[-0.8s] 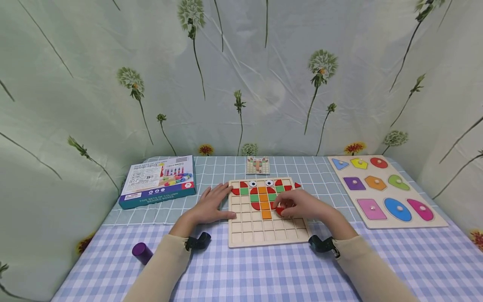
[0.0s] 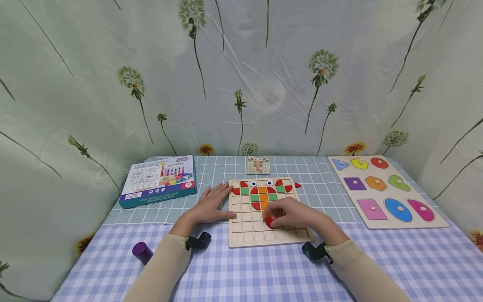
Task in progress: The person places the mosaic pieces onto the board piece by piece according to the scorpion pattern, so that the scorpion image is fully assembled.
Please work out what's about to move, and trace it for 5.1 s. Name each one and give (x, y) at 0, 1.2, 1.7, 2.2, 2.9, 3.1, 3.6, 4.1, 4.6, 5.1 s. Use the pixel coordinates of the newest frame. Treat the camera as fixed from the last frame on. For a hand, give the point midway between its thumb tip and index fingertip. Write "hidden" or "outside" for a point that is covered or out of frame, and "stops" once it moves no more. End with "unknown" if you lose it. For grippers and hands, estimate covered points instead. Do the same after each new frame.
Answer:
red triangle mosaic piece: (297, 185) (297, 185) (298, 186) (298, 186) (302, 195) (303, 195) (305, 194) (291, 202) (282, 215) (278, 224)
right hand: (266, 224) (269, 216) (288, 192) (296, 188) (298, 197) (299, 198) (300, 198) (288, 203) (280, 215) (276, 223)

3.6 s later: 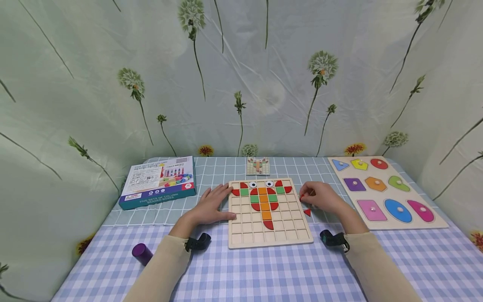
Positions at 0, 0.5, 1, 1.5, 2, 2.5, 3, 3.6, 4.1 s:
red triangle mosaic piece: (305, 195) (291, 203) (282, 216) (278, 224) stops
right hand: (299, 199) (288, 204) (280, 216) (276, 224) (275, 227) (279, 217) (293, 210) (305, 213) (305, 214)

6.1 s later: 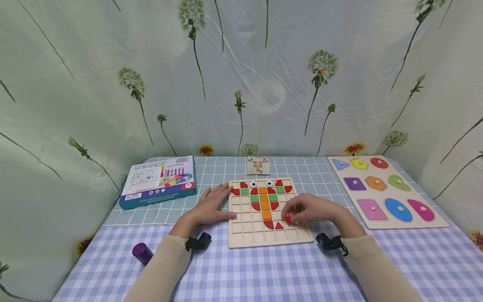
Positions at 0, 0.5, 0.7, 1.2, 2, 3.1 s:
red triangle mosaic piece: (288, 220) (284, 229) (282, 231) (281, 234) (281, 234) hidden
right hand: (285, 222) (281, 229) (280, 232) stops

